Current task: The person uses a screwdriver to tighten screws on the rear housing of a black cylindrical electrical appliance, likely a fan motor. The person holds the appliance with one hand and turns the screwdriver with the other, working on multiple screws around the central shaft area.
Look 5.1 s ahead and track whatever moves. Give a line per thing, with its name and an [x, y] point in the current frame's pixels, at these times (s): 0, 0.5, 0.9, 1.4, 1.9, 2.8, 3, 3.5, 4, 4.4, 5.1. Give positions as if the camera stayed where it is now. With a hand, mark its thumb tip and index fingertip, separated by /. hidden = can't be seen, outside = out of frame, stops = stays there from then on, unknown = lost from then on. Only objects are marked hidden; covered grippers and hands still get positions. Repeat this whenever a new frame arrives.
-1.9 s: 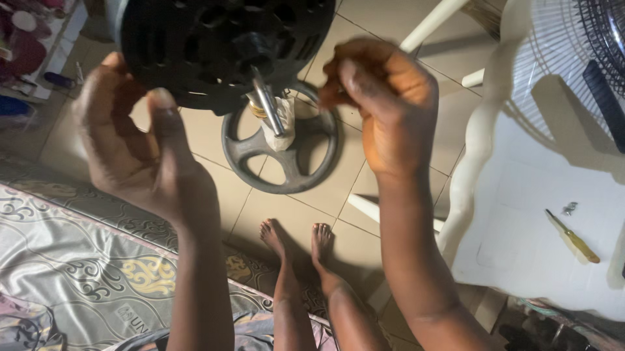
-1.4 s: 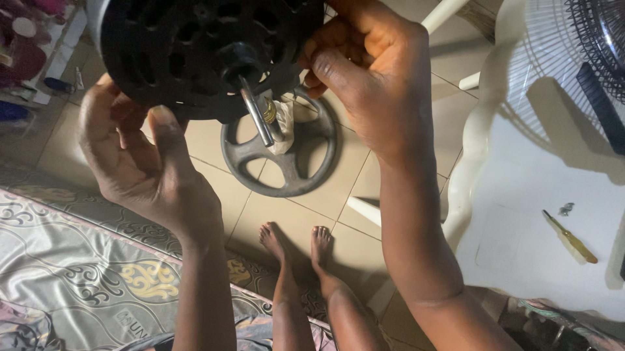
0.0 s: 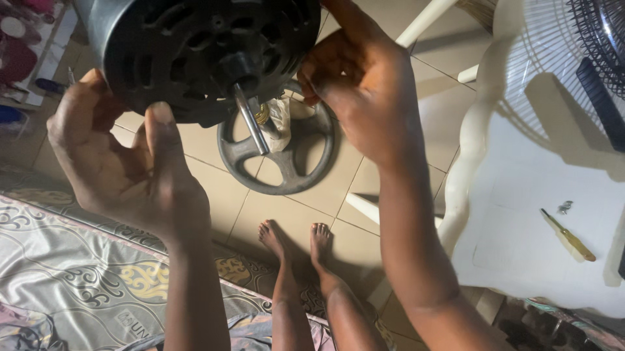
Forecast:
black cylindrical fan motor: [203, 51] [204, 51] [208, 52] [223, 56] [226, 51] [220, 24] [221, 24] [217, 21] [213, 13] [210, 9] [204, 6]
small metal screw: hidden hidden hidden hidden [294, 65] [279, 64] [283, 61] [284, 60] [285, 55] [286, 57] [282, 60]
left hand: [158, 104]/[106, 91] [164, 110]/[98, 89] [168, 112]/[106, 72] [175, 113]/[120, 71] [181, 117]/[126, 76] [182, 100]/[123, 57] [180, 106]/[122, 55] [181, 104]/[125, 58] [180, 98]/[122, 52] [176, 100]/[123, 59] [179, 104]/[128, 62]
right hand: [313, 77]/outside [335, 82]/[329, 61] [329, 73]/[325, 62] [330, 83]/[329, 71] [299, 90]/[308, 71] [288, 76]/[297, 72] [289, 70]/[296, 65] [295, 70]/[292, 67] [294, 67]/[290, 61] [292, 75]/[297, 56] [290, 75]/[284, 70]

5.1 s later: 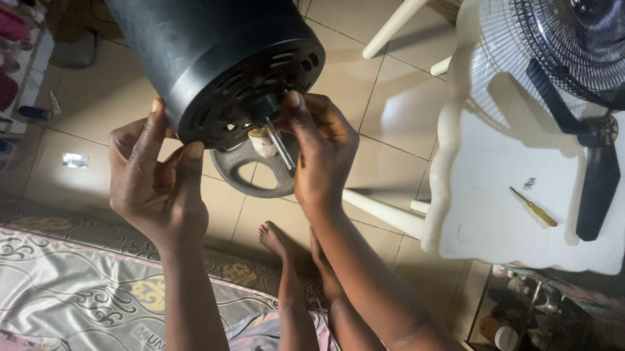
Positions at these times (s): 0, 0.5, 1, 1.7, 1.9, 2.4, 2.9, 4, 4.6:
black cylindrical fan motor: [219, 57] [218, 53] [213, 59] [227, 55] [232, 59] [233, 64] [229, 61] [221, 59] [217, 57]
yellow-handled screwdriver: [534, 208] [534, 208] [534, 208] [420, 198] [365, 163] [339, 148] [332, 145] [322, 143] [325, 154]
small metal screw: [287, 93] [289, 91] hidden hidden hidden [295, 103] [295, 100] [292, 99] [289, 98]
left hand: [202, 140]/[161, 113] [204, 139]/[162, 112] [204, 150]/[165, 123] [214, 145]/[173, 121] [212, 143]/[172, 120] [217, 145]/[174, 119] [217, 146]/[179, 121] [210, 148]/[173, 119] [207, 148]/[172, 124]
right hand: [296, 105]/[289, 99] [309, 102]/[293, 92] [491, 199]/[489, 189] [424, 209]/[414, 190] [361, 178]/[356, 155] [336, 162]/[334, 142] [338, 160]/[329, 145] [316, 151]/[325, 143] [331, 141]/[311, 151]

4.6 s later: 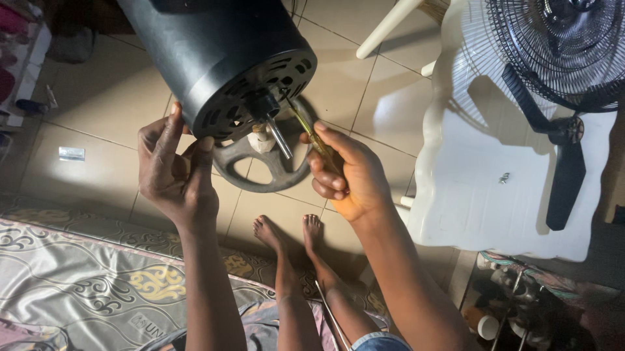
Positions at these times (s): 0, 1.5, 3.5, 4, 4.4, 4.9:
black cylindrical fan motor: [220, 55] [218, 55] [245, 64] [243, 64] stops
yellow-handled screwdriver: [314, 138] [303, 132] [309, 146] [311, 150] [298, 139] [303, 149]
small metal screw: [283, 92] [281, 93] [278, 102] [281, 107] stops
left hand: [209, 137]/[180, 113] [208, 139]/[174, 113] [273, 64]/outside unknown
right hand: [320, 129]/[303, 139] [313, 138]/[295, 129] [313, 134]/[297, 136] [306, 131]/[288, 142] [311, 139]/[302, 140] [310, 140]/[295, 141]

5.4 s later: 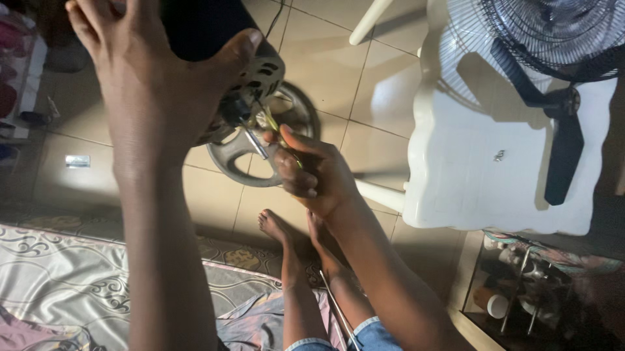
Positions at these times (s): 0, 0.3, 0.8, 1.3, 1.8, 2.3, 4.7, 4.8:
black cylindrical fan motor: [203, 51] [202, 48] [208, 49] [213, 54] [211, 56] hidden hidden [236, 62]
yellow-handled screwdriver: [280, 137] [277, 129] [284, 134] [278, 129] [276, 128] [347, 88] [506, 173] [507, 163]
left hand: [245, 53]/outside [244, 54]/outside [256, 57]/outside [243, 61]/outside [234, 62]/outside unknown
right hand: [286, 127]/[267, 138] [282, 138]/[282, 135] [288, 124]/[276, 130] [281, 130]/[275, 140] [278, 129]/[277, 125] [325, 91]/[314, 84] [492, 165]/[499, 161] [488, 165]/[495, 162]

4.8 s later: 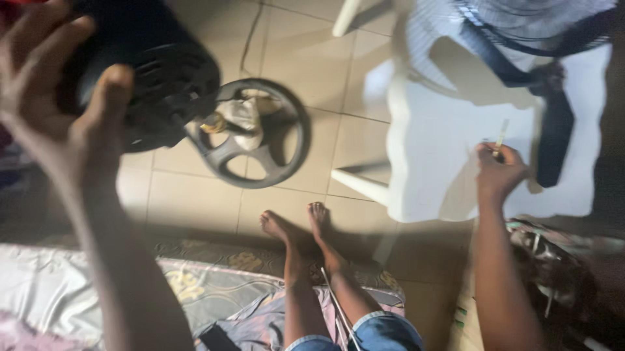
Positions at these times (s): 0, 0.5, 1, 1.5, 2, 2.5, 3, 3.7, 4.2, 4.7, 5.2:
black cylindrical fan motor: [137, 70] [125, 77] [120, 85] [110, 85] [114, 92] [134, 89] [146, 94] [151, 93] [148, 92] [136, 94] [128, 97]
yellow-handled screwdriver: [500, 142] [477, 150] [162, 83] [159, 76] [177, 77] [221, 95] [251, 107] [244, 97] [279, 83] [245, 87] [203, 92]
left hand: [129, 92]/[90, 39] [124, 82]/[80, 34] [114, 81]/[73, 39] [105, 109]/[74, 77] [124, 104]/[88, 62] [137, 111]/[112, 75] [140, 120]/[119, 94] [144, 103]/[126, 90] [139, 99]/[121, 95] [138, 98]/[120, 102] [136, 110]/[115, 95]
right hand: [479, 146]/[486, 143] [455, 154]/[456, 152] [166, 112]/[161, 95] [149, 92]/[150, 79] [168, 96]/[165, 86] [199, 80]/[193, 67] [223, 112]/[219, 109] [211, 114]/[213, 111] [241, 84]/[243, 81] [171, 93]/[170, 74] [164, 98]/[170, 79]

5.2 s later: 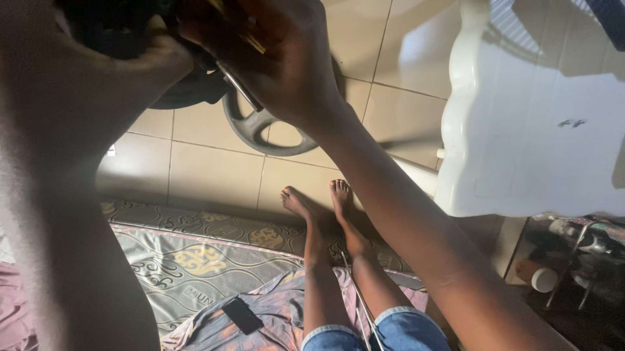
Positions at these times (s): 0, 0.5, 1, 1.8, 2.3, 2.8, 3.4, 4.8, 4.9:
black cylindrical fan motor: [146, 34] [169, 18] [180, 17] [178, 9] [174, 1] [173, 1] outside stops
yellow-handled screwdriver: [239, 29] [241, 25] [252, 36] [242, 44] [249, 43] [236, 29] [248, 35] [252, 51] [253, 52]
left hand: [157, 53]/[131, 30] [171, 57]/[133, 6] [179, 48]/outside [169, 65]/outside [177, 57]/outside [172, 54]/outside [175, 61]/outside [185, 61]/outside [184, 61]/outside
right hand: [191, 34]/[198, 6] [215, 42]/[232, 20] [216, 45]/[229, 34] [221, 47]/[235, 39] [217, 46]/[230, 23] [215, 48]/[228, 37] [216, 50]/[235, 45] [226, 56]/[236, 35] [227, 56]/[236, 35]

